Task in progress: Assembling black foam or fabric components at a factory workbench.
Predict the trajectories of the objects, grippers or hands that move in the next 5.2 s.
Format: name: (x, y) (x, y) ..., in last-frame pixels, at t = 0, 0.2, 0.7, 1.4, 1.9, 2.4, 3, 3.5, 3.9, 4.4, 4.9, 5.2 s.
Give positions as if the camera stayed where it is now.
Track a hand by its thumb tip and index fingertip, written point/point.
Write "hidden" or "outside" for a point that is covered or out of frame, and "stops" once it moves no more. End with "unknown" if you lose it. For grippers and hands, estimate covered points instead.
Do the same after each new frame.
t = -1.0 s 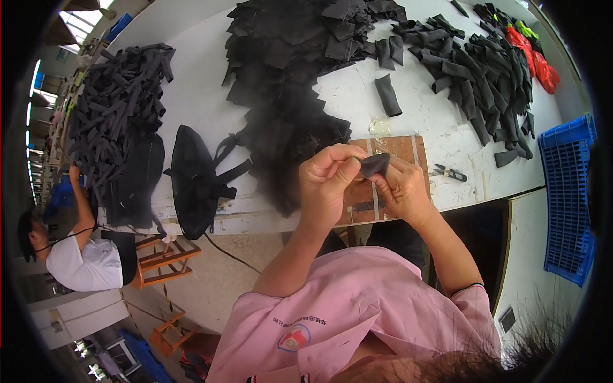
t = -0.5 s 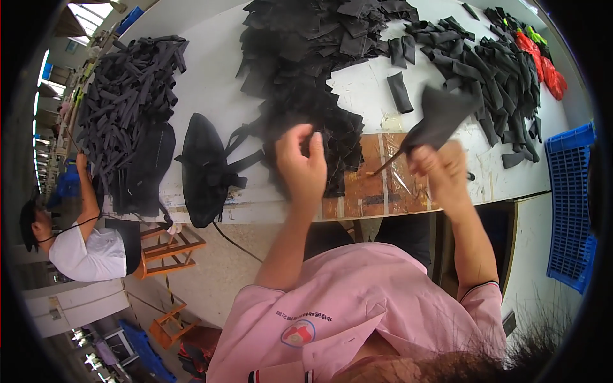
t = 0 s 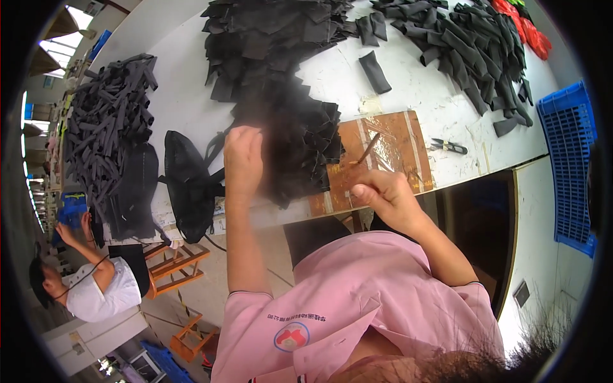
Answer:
black fabric sleeve: hidden hidden (359, 176) (353, 179) (352, 178) (352, 166) (364, 165) (361, 146) (369, 156) (359, 144) (380, 146) (374, 144)
left hand: (258, 137)/(258, 131) (280, 144)/(282, 138) (347, 185)/(342, 180) (347, 185)/(350, 182) (346, 184)/(340, 172) (348, 180)/(343, 163) (357, 168)/(346, 162) (344, 148)/(355, 121) (376, 161)/(358, 123) (347, 139)/(351, 130) (386, 153)/(381, 145) (379, 150)/(377, 133)
right hand: (356, 190)/(357, 191) (343, 189)/(348, 187) (353, 186)/(366, 182) (355, 199)/(361, 184) (360, 175)/(358, 173) (366, 165)/(367, 174) (378, 157)/(375, 167) (373, 127)/(369, 147) (368, 135)/(371, 150) (368, 164)/(374, 133) (369, 162)/(368, 160) (364, 157)/(373, 153)

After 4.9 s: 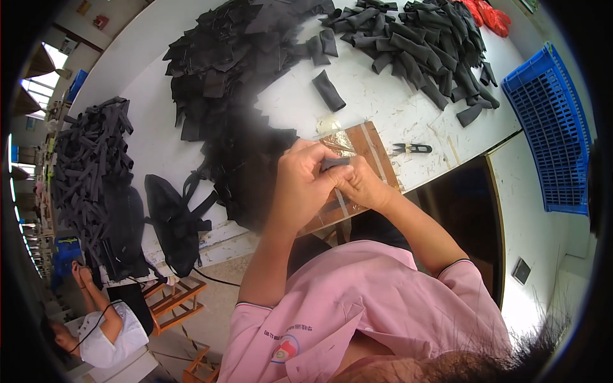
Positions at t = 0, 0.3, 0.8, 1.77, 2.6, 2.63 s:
black fabric sleeve: (334, 164) (326, 164) (305, 174) hidden hidden hidden
left hand: (340, 169)/(334, 163) (327, 170)/(322, 154) (275, 169)/(277, 159) (250, 175)/(249, 171) (281, 214)/(278, 207) (276, 216)/(270, 206)
right hand: (326, 180)/(327, 179) (321, 177)/(332, 171) (321, 185)/(339, 179) (316, 190)/(320, 208) (293, 191)/(287, 197) (294, 191)/(287, 196)

